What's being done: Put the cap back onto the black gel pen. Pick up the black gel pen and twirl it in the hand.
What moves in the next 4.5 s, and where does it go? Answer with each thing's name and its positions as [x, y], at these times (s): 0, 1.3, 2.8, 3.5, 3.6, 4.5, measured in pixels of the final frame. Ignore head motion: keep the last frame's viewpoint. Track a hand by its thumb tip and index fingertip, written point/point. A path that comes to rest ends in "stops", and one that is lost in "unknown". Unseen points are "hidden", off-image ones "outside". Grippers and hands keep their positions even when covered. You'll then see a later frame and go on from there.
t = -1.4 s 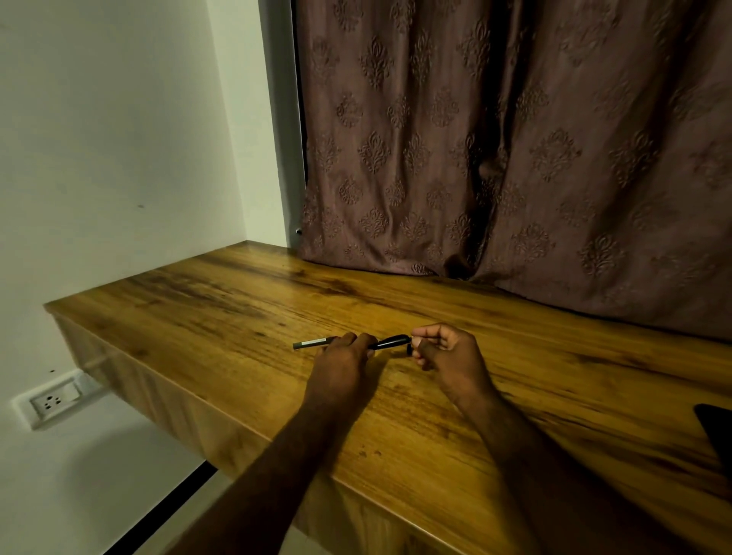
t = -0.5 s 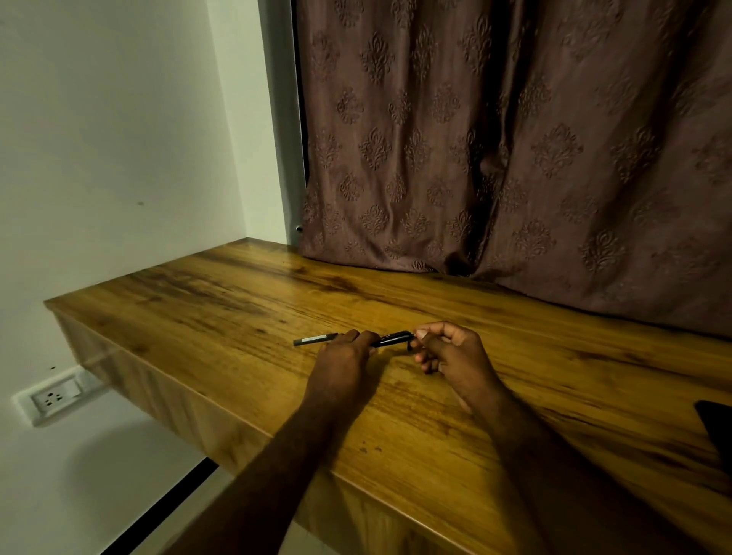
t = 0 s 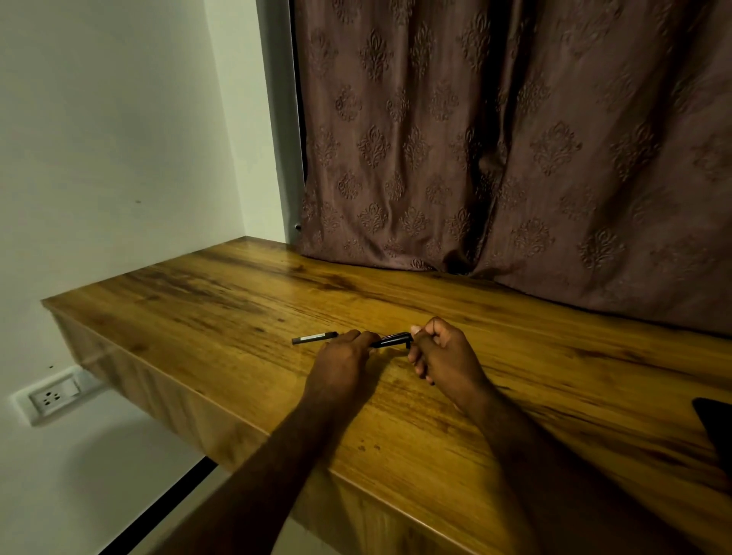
black gel pen: [375, 342] [367, 340] [383, 336] [412, 327] [426, 317] [434, 316]
left hand: [387, 354]/[384, 344] [375, 343]/[368, 336] [388, 350]/[383, 337] [393, 350]/[389, 354] [376, 342]/[379, 343] [363, 358]/[365, 361]
right hand: [415, 325]/[415, 342] [414, 336]/[412, 329] [386, 331]/[388, 333] [410, 315]/[442, 283] [422, 307]/[458, 277] [429, 304]/[464, 267]

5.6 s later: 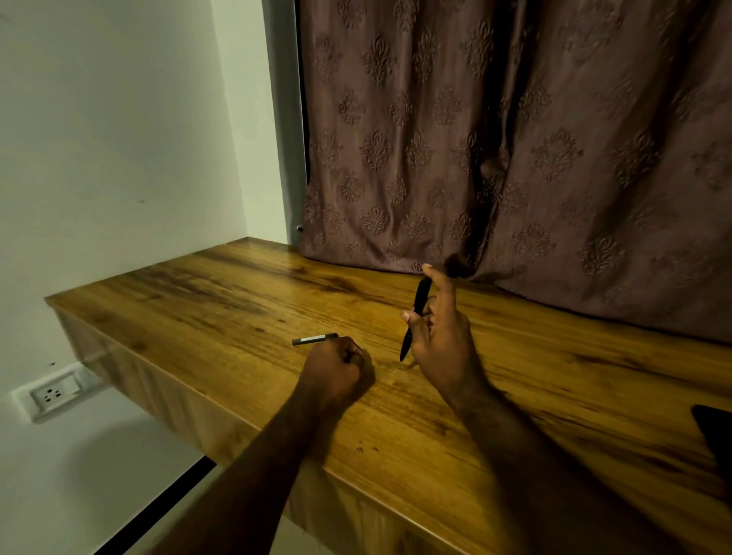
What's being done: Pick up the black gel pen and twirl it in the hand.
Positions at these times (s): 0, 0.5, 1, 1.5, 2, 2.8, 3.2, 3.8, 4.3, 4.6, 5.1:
black gel pen: [415, 318] [419, 313] [414, 317] [422, 314] [424, 313] [426, 314] [431, 310] [426, 311] [429, 312] [438, 310] [432, 313]
left hand: [354, 358]/[361, 364] [356, 358]/[363, 363] [357, 358]/[362, 364] [355, 360]/[362, 366] [357, 359]/[363, 364] [358, 358]/[362, 363] [358, 358]/[363, 365] [369, 349]/[365, 365] [368, 349]/[364, 365] [375, 351]/[368, 366] [381, 355]/[372, 363]
right hand: [405, 311]/[424, 263] [411, 305]/[425, 261] [404, 309]/[419, 261] [421, 304]/[434, 261] [423, 300]/[441, 257] [431, 298]/[453, 260] [437, 294]/[464, 262] [432, 295]/[459, 259] [435, 296]/[462, 263] [444, 294]/[472, 264] [441, 297]/[468, 270]

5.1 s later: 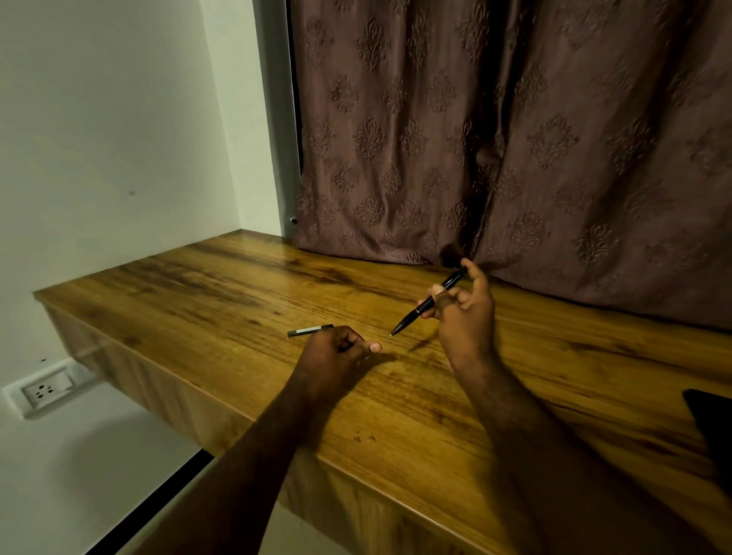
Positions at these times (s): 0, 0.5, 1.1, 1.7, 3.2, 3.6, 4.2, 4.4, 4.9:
black gel pen: [428, 302] [431, 301] [436, 299] [432, 299] [420, 309] [391, 320] [342, 337] [337, 337] [327, 337]
left hand: [377, 346]/[368, 354] [374, 345]/[365, 342] [395, 363]/[370, 310] [391, 361]/[372, 312] [392, 358]/[374, 320] [352, 341]/[359, 343] [297, 338]/[296, 347] [294, 336]/[290, 341] [280, 340]/[282, 343]
right hand: [437, 287]/[464, 259] [438, 287]/[467, 260] [446, 292]/[483, 275] [446, 291]/[476, 276] [426, 298]/[467, 276] [397, 313]/[420, 289] [361, 337]/[360, 335] [356, 336]/[354, 334] [343, 334]/[344, 330]

